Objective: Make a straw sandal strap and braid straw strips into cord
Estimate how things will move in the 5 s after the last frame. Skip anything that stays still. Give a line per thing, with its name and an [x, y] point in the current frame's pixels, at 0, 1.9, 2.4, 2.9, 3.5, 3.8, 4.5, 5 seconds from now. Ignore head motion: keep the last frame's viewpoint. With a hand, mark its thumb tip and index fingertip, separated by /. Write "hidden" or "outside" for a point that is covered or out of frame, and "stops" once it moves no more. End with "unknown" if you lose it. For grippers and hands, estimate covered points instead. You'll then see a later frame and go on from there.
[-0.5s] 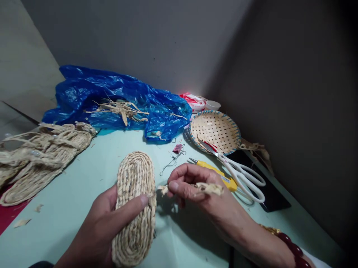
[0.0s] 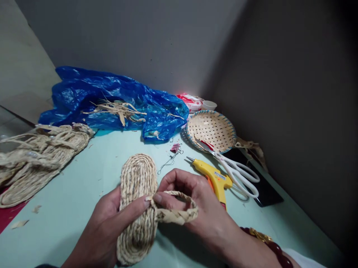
oval woven straw sole: [138, 208] [136, 194] [133, 194] [140, 202] [137, 204] [139, 203] [138, 203] [133, 199]
short braided straw cord: [190, 208] [126, 212] [137, 209] [164, 178] [165, 168] [174, 157] [185, 146] [186, 153]
left hand: [157, 196]/[151, 182] [151, 179]/[142, 162] [151, 179]/[139, 166] [158, 193]/[152, 174] [154, 181]/[148, 165] [158, 187]/[148, 165] [158, 192]/[144, 169] [150, 185]/[136, 164]
right hand: [157, 198]/[162, 198] [164, 204]/[152, 186] [169, 196]/[162, 180] [164, 197]/[163, 188] [164, 187]/[167, 192] [170, 174]/[169, 181] [174, 166]/[179, 168] [175, 171]/[179, 171]

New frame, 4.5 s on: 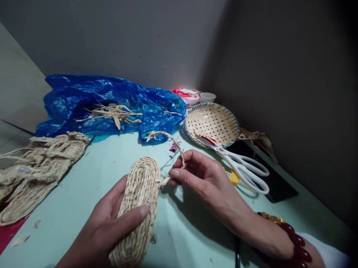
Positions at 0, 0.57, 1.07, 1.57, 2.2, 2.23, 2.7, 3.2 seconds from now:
oval woven straw sole: [136, 211] [131, 207] [136, 209] [117, 194] [123, 202] [122, 199] [110, 188] [117, 198]
short braided straw cord: [178, 147] [182, 154] [184, 162] [212, 130] [158, 185] stops
left hand: [155, 199]/[143, 172] [147, 192]/[134, 168] [150, 202]/[138, 168] [121, 182]/[122, 152] [141, 182]/[139, 157] [139, 181]/[138, 157] [129, 177]/[127, 154] [130, 183]/[126, 160]
right hand: [170, 170]/[176, 171] [174, 173]/[178, 172] [185, 168]/[183, 168] [191, 147]/[195, 150] [175, 165]/[169, 161] [171, 174]/[165, 172] [151, 265]/[160, 263] [224, 191]/[239, 205]

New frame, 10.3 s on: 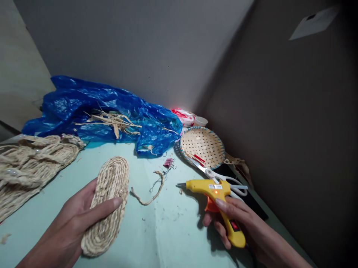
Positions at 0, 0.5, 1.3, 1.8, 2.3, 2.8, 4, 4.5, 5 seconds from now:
oval woven straw sole: [107, 205] [108, 206] [119, 219] [124, 213] [126, 212] [127, 210] [127, 214] [135, 216] [131, 215]
short braided straw cord: [155, 196] [155, 196] [175, 189] [160, 212] [158, 215] [149, 227] [154, 217] [165, 249] [158, 254]
left hand: [126, 193]/[116, 172] [127, 194]/[119, 171] [137, 210]/[133, 183] [138, 216]/[132, 183] [137, 216]/[133, 187] [137, 218]/[133, 187] [142, 212]/[136, 187] [150, 209]/[138, 187] [151, 213]/[136, 191]
right hand: [211, 197]/[207, 217] [182, 204]/[172, 200] [162, 203]/[164, 208] [163, 218]/[162, 216] [161, 222]/[158, 222] [161, 222]/[158, 236] [158, 222]/[158, 218] [152, 226]/[154, 210] [148, 228]/[151, 219]

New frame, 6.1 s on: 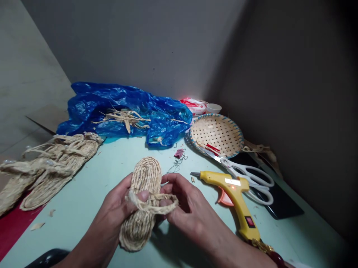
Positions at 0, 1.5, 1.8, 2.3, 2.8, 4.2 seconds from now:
oval woven straw sole: [142, 204] [140, 206] [138, 207] [141, 203] [146, 202] [158, 229]
short braided straw cord: [165, 208] [129, 233] [136, 197] [159, 223] [165, 228] [159, 211]
left hand: [153, 188]/[148, 168] [159, 201]/[157, 189] [153, 196]/[156, 167] [155, 191]/[152, 168] [154, 184]/[151, 168] [147, 188]/[152, 192]
right hand: [156, 211]/[157, 186] [176, 184]/[187, 208] [178, 181]/[199, 203] [171, 182]/[167, 181] [161, 194]/[157, 204] [168, 196]/[179, 221]

